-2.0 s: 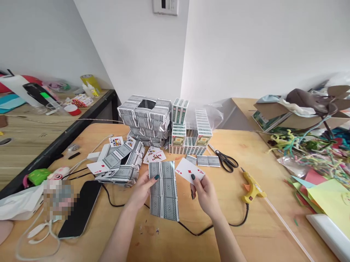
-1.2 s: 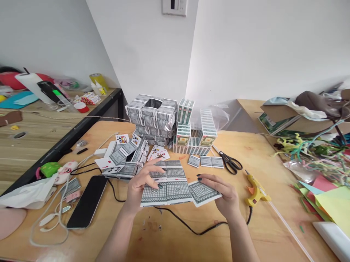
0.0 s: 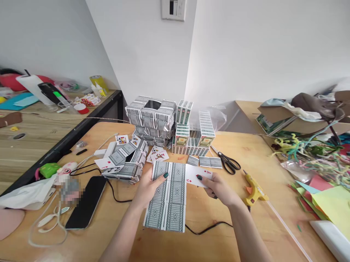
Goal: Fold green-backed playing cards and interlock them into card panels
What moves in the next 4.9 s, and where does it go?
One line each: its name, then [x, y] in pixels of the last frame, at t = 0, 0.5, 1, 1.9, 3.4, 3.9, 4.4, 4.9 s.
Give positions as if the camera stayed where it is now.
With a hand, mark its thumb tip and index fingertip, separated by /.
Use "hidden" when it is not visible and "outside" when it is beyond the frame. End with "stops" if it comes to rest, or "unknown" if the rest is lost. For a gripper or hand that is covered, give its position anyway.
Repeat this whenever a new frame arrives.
green-backed interlocked card panel: [167, 196] [167, 198] [166, 199] [168, 202] [158, 206] [168, 208] [186, 217] [173, 196]
red ace playing card: [198, 176] [199, 179] [197, 179] [194, 181] [181, 181] [190, 188] [199, 193] [188, 172]
joker playing card: [160, 154] [160, 154] [160, 154] [160, 154] [163, 159] [207, 189] [211, 201] [200, 188]
left hand: [168, 173]/[166, 163] [168, 177]/[168, 169] [169, 178]/[168, 169] [173, 184]/[173, 179] [164, 184]/[161, 179] [172, 191]/[172, 187] [183, 211]/[184, 203] [168, 186]/[167, 181]
right hand: [200, 177]/[208, 186] [199, 179]/[209, 188] [197, 179]/[206, 188] [192, 181]/[199, 188] [167, 158]/[169, 160] [209, 190]/[206, 190] [205, 199]/[205, 202] [205, 190]/[200, 190]

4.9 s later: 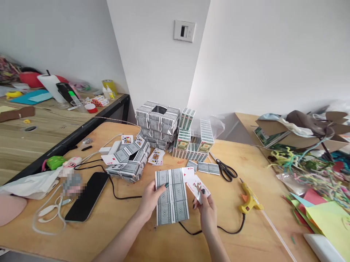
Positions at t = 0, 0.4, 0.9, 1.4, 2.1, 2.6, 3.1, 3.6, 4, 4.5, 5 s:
green-backed interlocked card panel: [172, 196] [166, 192] [168, 190] [167, 189] [165, 190] [167, 187] [162, 184] [164, 182] stops
red ace playing card: [188, 174] [185, 171] [187, 170] [186, 169] [187, 173] [189, 171] [185, 170] [187, 168] stops
joker playing card: [198, 188] [192, 195] [195, 192] [196, 189] [191, 194] [191, 188] [186, 185] [187, 183] stops
left hand: [168, 185]/[167, 181] [163, 178]/[163, 174] [164, 177]/[164, 172] [164, 176]/[164, 172] [164, 176]/[163, 172] [167, 173]/[166, 169] [167, 183]/[164, 168] [169, 181]/[165, 168] [169, 180]/[165, 167] [169, 180]/[163, 165] [171, 181]/[165, 168]
right hand: [202, 192]/[198, 193] [198, 198]/[194, 200] [199, 197]/[196, 199] [200, 194]/[197, 195] [195, 194]/[191, 195] [194, 187]/[191, 189] [189, 185]/[187, 189] [190, 183]/[188, 188] [188, 182]/[186, 188] [186, 181]/[185, 187] [184, 182]/[183, 187]

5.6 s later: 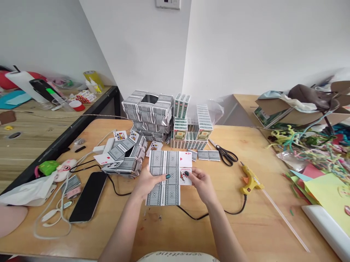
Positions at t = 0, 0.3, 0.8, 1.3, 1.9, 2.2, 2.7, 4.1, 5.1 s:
green-backed interlocked card panel: [163, 178] [164, 179] [163, 180] [163, 178] [150, 181] [150, 187] [149, 186] [162, 169] [159, 167]
red ace playing card: [185, 159] [187, 161] [188, 163] [188, 162] [169, 159] [169, 165] [167, 163] [174, 147] [174, 146]
joker playing card: [185, 176] [186, 178] [186, 180] [186, 179] [171, 175] [172, 181] [170, 178] [179, 159] [178, 159]
clubs face card: [155, 147] [155, 147] [155, 147] [155, 147] [155, 147] [155, 147] [154, 149] [191, 170] [188, 179]
left hand: [168, 175]/[162, 164] [169, 176]/[164, 165] [168, 178]/[165, 167] [168, 176]/[164, 165] [155, 177]/[150, 167] [153, 180]/[150, 172] [152, 179]/[148, 171] [160, 171]/[158, 162] [159, 167]/[156, 159]
right hand: [188, 173]/[185, 170] [186, 176]/[193, 178] [185, 177]/[194, 181] [188, 176]/[195, 178] [175, 156]/[173, 157] [153, 156]/[157, 144] [157, 155]/[158, 142] [192, 174]/[192, 169] [189, 179]/[188, 179]

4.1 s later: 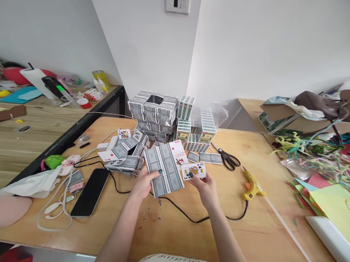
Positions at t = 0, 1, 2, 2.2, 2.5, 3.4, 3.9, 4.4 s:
green-backed interlocked card panel: [164, 170] [161, 167] [165, 165] [166, 164] [167, 163] stops
red ace playing card: [176, 148] [176, 147] [184, 150] [186, 149] [186, 148] stops
joker playing card: [181, 160] [180, 160] [185, 164] [186, 164] [187, 162] [189, 164] stops
clubs face card: [194, 171] [190, 180] [189, 180] [190, 180] [190, 179] [190, 179] [190, 179] [193, 176]
left hand: [161, 171]/[159, 162] [161, 167]/[158, 159] [161, 173]/[161, 163] [165, 177]/[163, 164] [166, 175]/[163, 163] [172, 177]/[165, 164] stops
right hand: [193, 175]/[193, 171] [190, 181]/[189, 181] [189, 182]/[190, 186] [190, 182]/[191, 185] [189, 181]/[191, 185] [186, 181]/[188, 187] [186, 181]/[188, 186] [189, 181]/[190, 186]

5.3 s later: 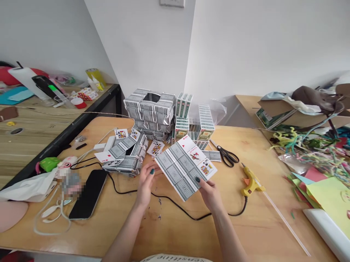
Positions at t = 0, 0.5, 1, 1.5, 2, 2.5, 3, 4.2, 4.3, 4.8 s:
green-backed interlocked card panel: [179, 172] [174, 204] [160, 193] [158, 191] [164, 181] [167, 179] [168, 178] [167, 184] [168, 184] [169, 189]
red ace playing card: [186, 143] [147, 190] [134, 199] [132, 200] [139, 194] [143, 192] [144, 192] [146, 200] [148, 199] [147, 204]
joker playing card: [196, 156] [161, 178] [143, 178] [139, 178] [144, 173] [148, 172] [149, 171] [147, 185] stops
clubs face card: [207, 168] [173, 167] [152, 163] [146, 161] [149, 157] [153, 156] [153, 156] [146, 169] [146, 171] [148, 168]
queen of spades card: [156, 148] [156, 148] [156, 148] [162, 148] [195, 153] [194, 162] [200, 159] [191, 169] stops
left hand: [153, 171]/[155, 162] [153, 173]/[160, 168] [146, 185]/[147, 176] [144, 185]/[145, 175] [150, 180]/[149, 171] [153, 178]/[153, 170] [154, 178]/[153, 169] [155, 177]/[155, 171] [156, 178]/[156, 170] [158, 172]/[157, 168]
right hand: [198, 180]/[196, 176] [182, 173]/[186, 180] [161, 151]/[163, 156] [163, 148]/[167, 153] [197, 158]/[197, 158] [196, 167]/[195, 166] [200, 165]/[200, 165] [195, 174]/[193, 178] [195, 172]/[193, 176] [196, 172]/[196, 177]

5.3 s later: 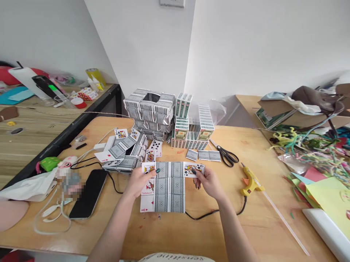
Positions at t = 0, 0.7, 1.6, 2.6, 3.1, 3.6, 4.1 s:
green-backed interlocked card panel: [170, 187] [172, 190] [171, 190] [165, 185] [167, 181] stops
joker playing card: [149, 186] [151, 188] [150, 188] [142, 190] [146, 187] stops
clubs face card: [149, 168] [151, 169] [150, 169] [138, 171] [141, 168] stops
queen of spades card: [193, 170] [192, 171] [189, 170] [177, 159] [179, 155] stops
jack of spades card: hidden hidden hidden [188, 159] [196, 168] [194, 168] [189, 172]
left hand: [158, 172]/[158, 167] [161, 172]/[161, 169] [159, 172]/[158, 169] [148, 172]/[148, 169] [151, 170]/[151, 165] stops
right hand: [195, 171]/[197, 177] [191, 172]/[194, 179] [192, 166]/[189, 175] [187, 163]/[187, 167] [194, 174]/[195, 186] [191, 175]/[194, 189] [188, 177]/[193, 190]

